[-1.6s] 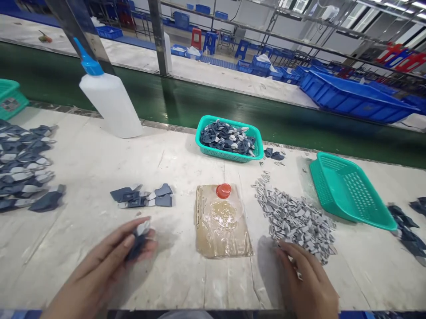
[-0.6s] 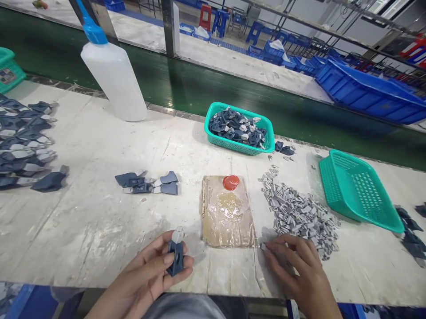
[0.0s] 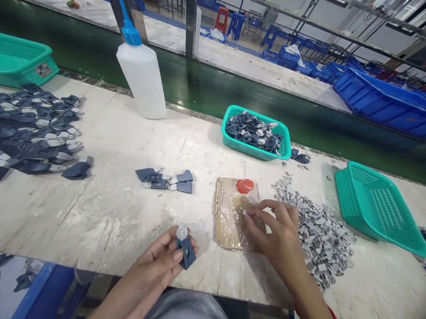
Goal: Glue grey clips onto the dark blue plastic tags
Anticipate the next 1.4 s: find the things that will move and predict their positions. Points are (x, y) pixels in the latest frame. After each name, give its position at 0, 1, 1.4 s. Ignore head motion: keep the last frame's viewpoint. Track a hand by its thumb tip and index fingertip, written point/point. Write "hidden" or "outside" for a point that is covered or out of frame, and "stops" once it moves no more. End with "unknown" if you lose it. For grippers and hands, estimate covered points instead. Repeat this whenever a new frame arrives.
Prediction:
dark blue plastic tag: (186, 248) (192, 249) (195, 248)
small grey clip: (244, 213) (243, 213) (206, 251)
left hand: (183, 246)/(183, 230) (192, 246)/(194, 237) (195, 248)/(196, 240)
right hand: (250, 215)/(249, 213) (250, 219)/(251, 215) (214, 256)/(215, 248)

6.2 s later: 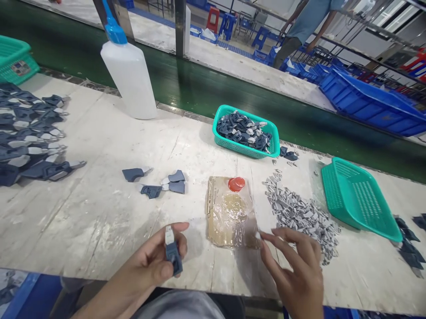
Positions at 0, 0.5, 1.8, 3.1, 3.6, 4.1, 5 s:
dark blue plastic tag: (172, 253) (161, 263) hidden hidden (70, 182) hidden hidden
dark blue plastic tag: (134, 174) (134, 174) (134, 174) (134, 174) (134, 174) (134, 174) (158, 236)
small grey clip: (258, 235) (231, 205) hidden hidden hidden hidden hidden
left hand: (174, 258)/(182, 231) (159, 253)/(169, 235) unknown
right hand: (265, 243)/(264, 237) (237, 207)/(236, 203) unknown

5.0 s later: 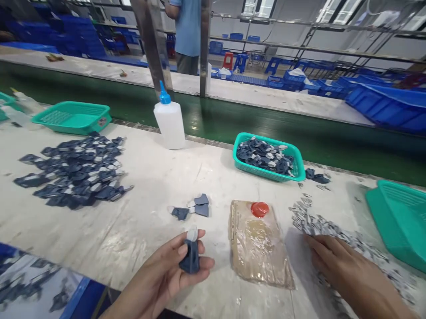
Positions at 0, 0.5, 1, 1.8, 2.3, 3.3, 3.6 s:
dark blue plastic tag: (191, 253) (204, 265) (216, 276) (210, 271) (210, 270) (221, 271) (221, 272)
small grey clip: hidden (302, 291) (309, 297) (257, 228) (253, 227) (254, 248) (230, 273)
right hand: (310, 250)/(305, 240) (310, 310)/(308, 297) (318, 315)/(319, 302) (261, 230)/(260, 227) (258, 231)/(257, 228) (259, 256)/(259, 248) (236, 280)/(234, 271)

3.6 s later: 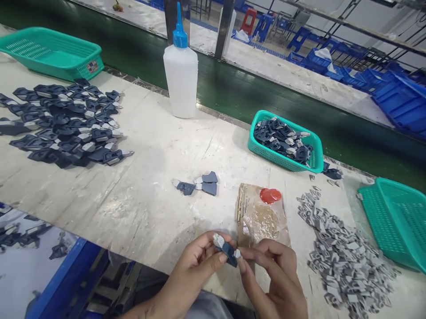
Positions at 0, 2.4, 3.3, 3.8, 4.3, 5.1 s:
dark blue plastic tag: (186, 188) hidden (206, 246) (207, 248) (212, 253) (210, 253)
small grey clip: hidden (326, 282) (302, 274) (308, 285) (308, 284) (307, 287)
right hand: (243, 260)/(242, 252) (329, 298)/(332, 283) (305, 285)/(310, 280) (321, 304)/(318, 284) (317, 297)/(315, 288) (315, 299)/(316, 291)

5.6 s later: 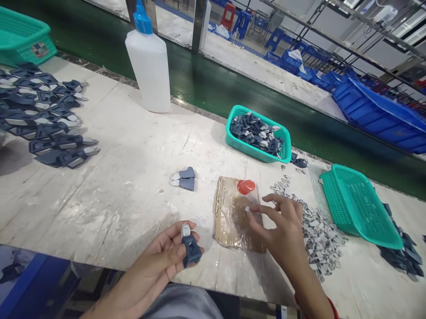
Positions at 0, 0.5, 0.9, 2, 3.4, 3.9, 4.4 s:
dark blue plastic tag: (190, 246) (190, 244) (192, 243) (204, 242) hidden (75, 127) hidden
small grey clip: (248, 209) (239, 206) (240, 205) (228, 233) hidden hidden hidden
left hand: (189, 240)/(193, 225) (188, 232)/(192, 217) (187, 237)/(193, 218) (204, 242)/(206, 237) unknown
right hand: (254, 211)/(253, 210) (244, 206)/(244, 205) (243, 206)/(244, 206) (234, 235)/(237, 229) unknown

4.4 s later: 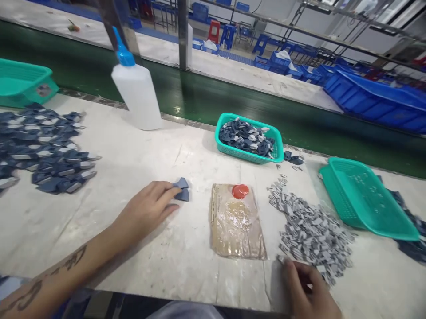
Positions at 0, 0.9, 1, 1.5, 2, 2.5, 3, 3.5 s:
dark blue plastic tag: (181, 195) (164, 251) (154, 259) (143, 262) (150, 258) (182, 265) (192, 260) (192, 263)
small grey clip: (282, 259) (284, 249) (272, 233) (238, 205) (237, 206) (241, 213) (207, 261) (201, 268)
left hand: (178, 205)/(182, 196) (165, 236)/(157, 237) (156, 237)/(155, 232) (146, 253)/(145, 228) (148, 248)/(146, 235) (177, 255)/(185, 241) (192, 258)/(194, 251) (191, 261)/(197, 257)
right hand: (286, 260)/(288, 268) (287, 258)/(288, 250) (275, 242)/(276, 236) (240, 209)/(242, 207) (238, 209)/(239, 205) (246, 218)/(248, 214) (213, 268)/(212, 259) (207, 275)/(208, 276)

